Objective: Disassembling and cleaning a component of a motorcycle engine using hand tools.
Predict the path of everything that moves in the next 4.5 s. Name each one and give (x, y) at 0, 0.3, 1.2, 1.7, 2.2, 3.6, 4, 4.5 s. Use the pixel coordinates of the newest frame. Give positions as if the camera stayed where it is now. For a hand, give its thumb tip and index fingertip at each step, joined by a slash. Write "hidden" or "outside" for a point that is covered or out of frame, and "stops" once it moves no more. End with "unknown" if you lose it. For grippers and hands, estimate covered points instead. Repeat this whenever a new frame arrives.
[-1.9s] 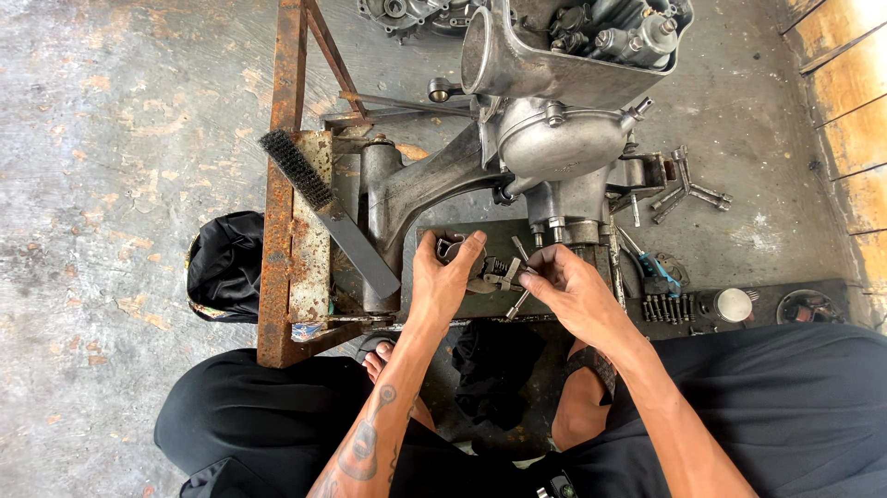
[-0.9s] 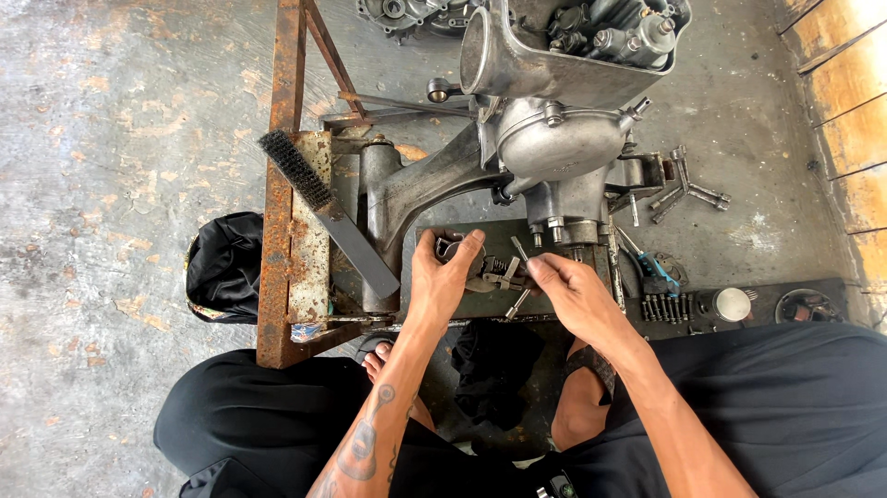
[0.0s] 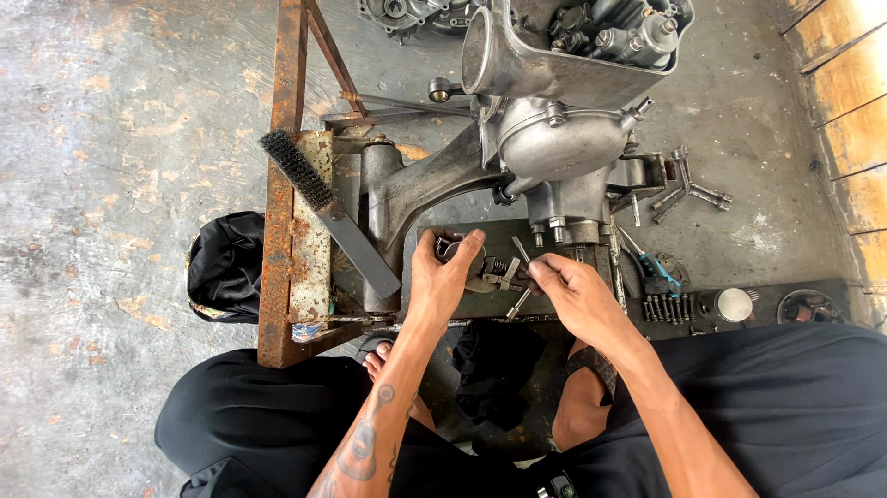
metal gear selector assembly: (478, 266) (478, 265) (476, 264) (467, 261) (455, 271) (469, 254) (480, 261) (488, 264)
Y-shaped socket wrench: (532, 279) (532, 279) (532, 279) (532, 279) (520, 278) (584, 301) (584, 311) (582, 315)
left hand: (484, 227)/(468, 242) (489, 228)/(470, 242) (480, 228)/(467, 241) (469, 223)/(452, 237) (460, 233)/(449, 244) (481, 234)/(457, 225) (499, 253)/(469, 235) (517, 257)/(475, 241)
right hand: (538, 265)/(526, 279) (523, 270)/(521, 265) (527, 275)/(519, 270) (497, 296)/(507, 286) (536, 301)/(525, 285) (570, 300)/(558, 280) (563, 301)/(555, 297) (548, 296)/(554, 322)

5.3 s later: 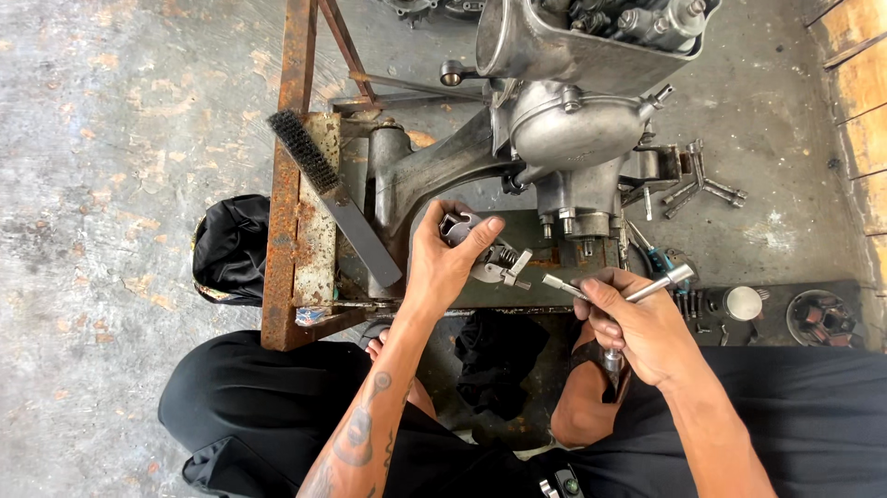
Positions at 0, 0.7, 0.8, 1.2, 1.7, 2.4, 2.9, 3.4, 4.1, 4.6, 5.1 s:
Y-shaped socket wrench: (614, 303) (603, 334) (599, 341) (589, 349) (593, 353) (578, 341) (585, 328) (603, 296) (602, 293) (609, 296) (602, 292)
left hand: (500, 222)/(471, 220) (519, 263)/(486, 226) (518, 277)/(488, 228) (510, 278)/(475, 232) (505, 283)/(476, 233) (513, 239)/(479, 227) (506, 222)/(476, 230) (492, 217)/(471, 241) (473, 210)/(461, 237) (476, 214)/(464, 233) (476, 214)/(457, 232)
right hand: (584, 282)/(579, 292) (569, 302)/(574, 315) (561, 308)/(569, 321) (566, 308)/(538, 334) (565, 319)/(549, 348) (534, 329)/(525, 311) (552, 316)/(538, 291) (584, 299)/(567, 271) (601, 299)/(578, 265) (601, 299)/(583, 263) (595, 306)/(576, 322)

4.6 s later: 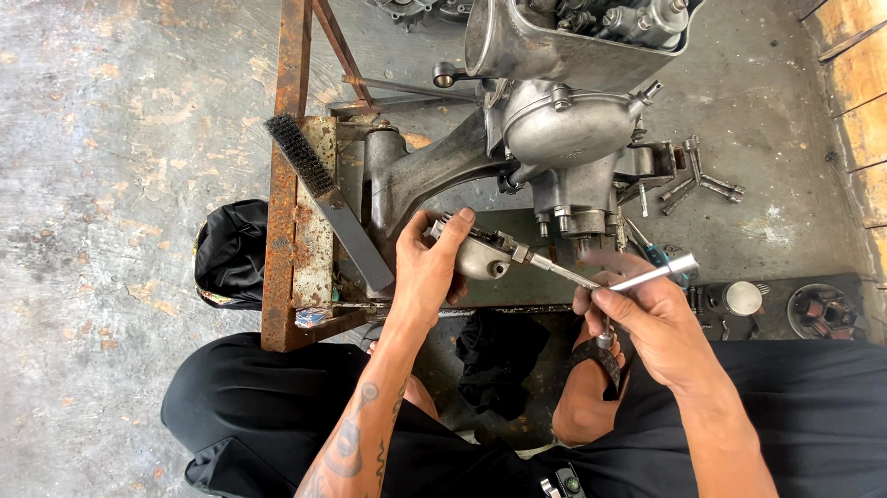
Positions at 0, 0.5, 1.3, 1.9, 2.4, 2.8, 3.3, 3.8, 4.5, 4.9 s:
metal gear selector assembly: (477, 252) (475, 251) (475, 250) (463, 250) (467, 237) (472, 235) (470, 234) (508, 255) (507, 258) (501, 254)
Y-shaped socket wrench: (604, 290) (598, 287) (603, 286) (590, 298) (562, 288) (559, 283) (555, 278) stops
small cable adjuster screw: hidden hidden hidden hidden (530, 241) (534, 244) (532, 241) (558, 275) stops
left hand: (470, 212)/(460, 231) (470, 212)/(453, 230) (465, 217)/(454, 222) (450, 212)/(440, 221) (451, 224)/(439, 204) (460, 234)/(446, 204) (460, 237)/(452, 203) (496, 261)/(503, 219) (495, 256)/(501, 223) (489, 254)/(494, 222)
right hand: (597, 294)/(579, 259) (592, 301)/(573, 318) (612, 286)/(596, 241) (585, 323)/(571, 329) (572, 304)/(555, 307) (572, 290)/(561, 286) (564, 291)/(558, 280) (581, 263)/(554, 309) (561, 266)/(548, 295) (570, 263)/(542, 296)

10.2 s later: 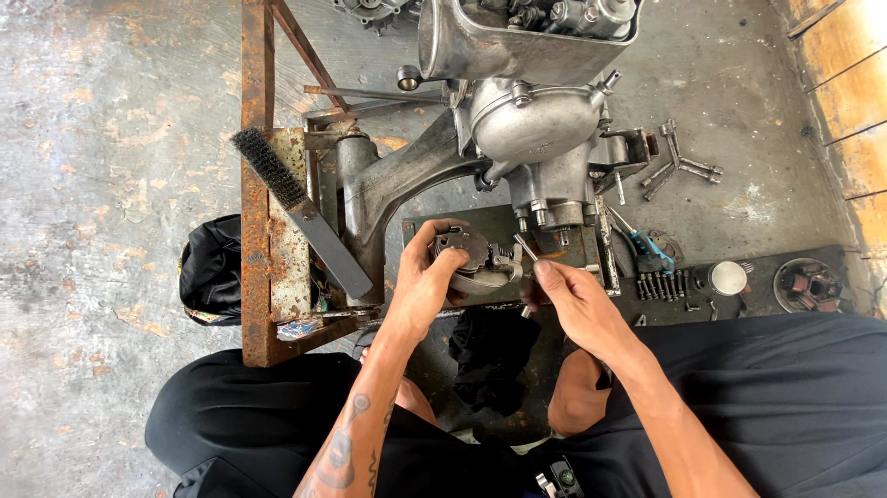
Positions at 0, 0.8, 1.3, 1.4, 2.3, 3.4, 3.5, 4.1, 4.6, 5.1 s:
metal gear selector assembly: (474, 259) (472, 257) (473, 257) (474, 256) (474, 257) (475, 257) (474, 258) (473, 258) (473, 257) (456, 248)
left hand: (463, 254)/(468, 229) (463, 253)/(466, 227) (462, 252)/(467, 225) (464, 253)/(469, 227) (463, 252)/(466, 228) (466, 254)/(467, 226) (466, 254)/(467, 227) (464, 252)/(467, 225) (463, 253)/(466, 228) (452, 258)/(436, 232)
right hand: (540, 263)/(524, 299) (528, 273)/(518, 277) (531, 271)/(520, 278) (535, 262)/(519, 292) (529, 281)/(527, 268) (528, 276)/(523, 267) (525, 280)/(525, 266) (531, 272)/(525, 264) (530, 272)/(521, 268) (537, 271)/(535, 262)

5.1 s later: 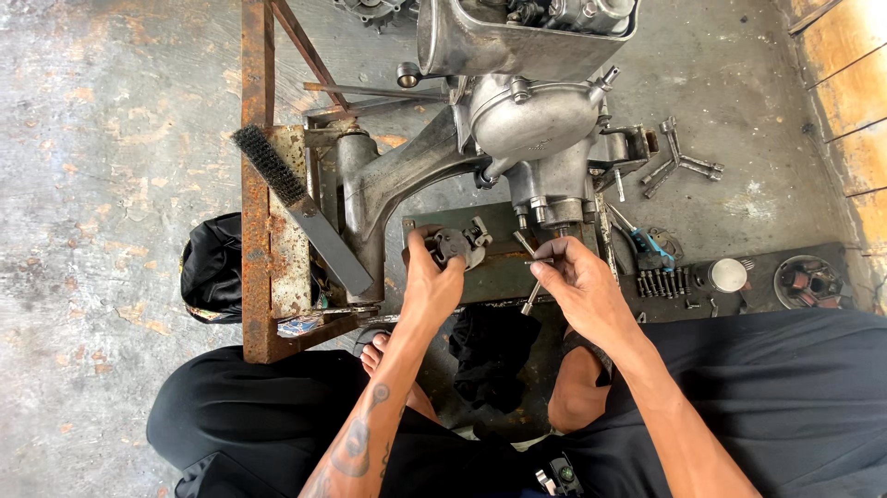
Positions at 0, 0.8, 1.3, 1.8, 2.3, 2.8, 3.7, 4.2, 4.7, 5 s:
metal gear selector assembly: (456, 246) (443, 250) (437, 255) (430, 248) stops
left hand: (452, 256)/(436, 230) (437, 258)/(416, 240) (434, 272)/(415, 238) (429, 257)/(420, 224) (437, 245)/(426, 224) (456, 244)/(453, 219) (470, 312)/(458, 311) (471, 325)/(457, 314) (465, 330)/(450, 317) (464, 329)/(449, 314)
right hand: (537, 268)/(535, 259) (534, 268)/(532, 259) (533, 271)/(531, 261) (532, 272)/(528, 263) (529, 272)/(526, 262) (532, 274)/(522, 261) (476, 270)/(484, 262) (477, 255)/(494, 244) (475, 251)/(482, 239) (477, 259)/(486, 244)

